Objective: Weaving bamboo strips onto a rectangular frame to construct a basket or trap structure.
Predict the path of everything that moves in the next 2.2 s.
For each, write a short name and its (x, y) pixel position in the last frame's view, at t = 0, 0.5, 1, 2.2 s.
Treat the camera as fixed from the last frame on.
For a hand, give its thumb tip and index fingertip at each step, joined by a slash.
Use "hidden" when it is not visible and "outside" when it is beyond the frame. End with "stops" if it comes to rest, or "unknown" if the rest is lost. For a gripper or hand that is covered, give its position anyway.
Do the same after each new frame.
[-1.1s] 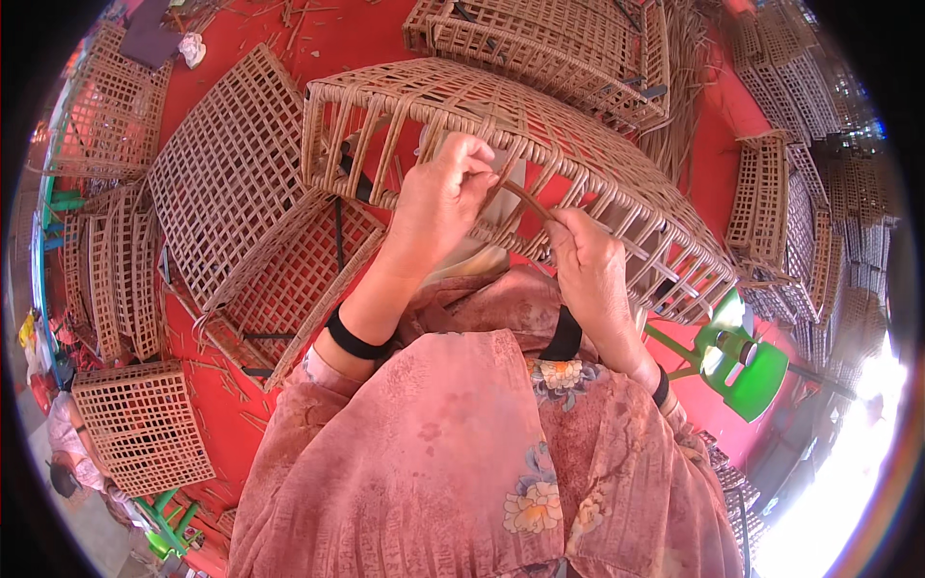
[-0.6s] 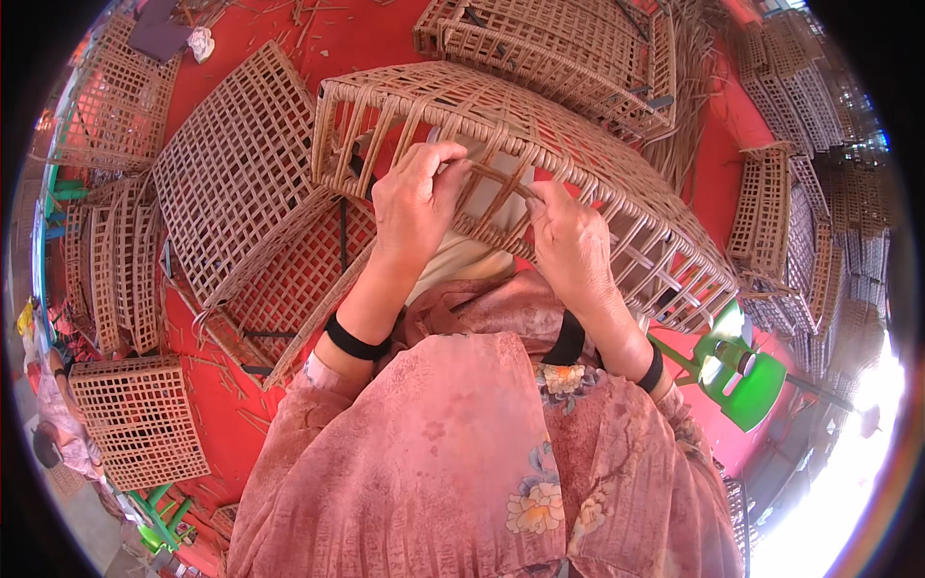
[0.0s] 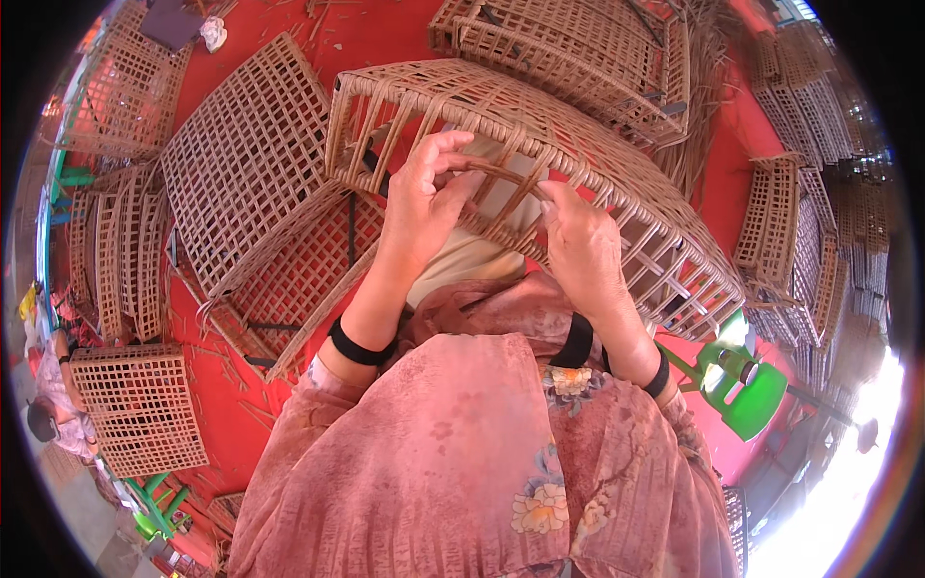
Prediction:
brown bamboo weaving strip: (507, 176) (522, 189) (514, 180) (164, 191)
partly woven rectangular basket frame: (541, 163) (541, 163) (541, 163) (515, 167)
left hand: (474, 174)/(469, 142) (478, 161)/(479, 145) (470, 153)/(442, 120) (66, 256)/(42, 258)
right hand: (546, 207)/(545, 188) (549, 230)/(560, 223) (546, 209)/(553, 201) (293, 174)/(291, 95)

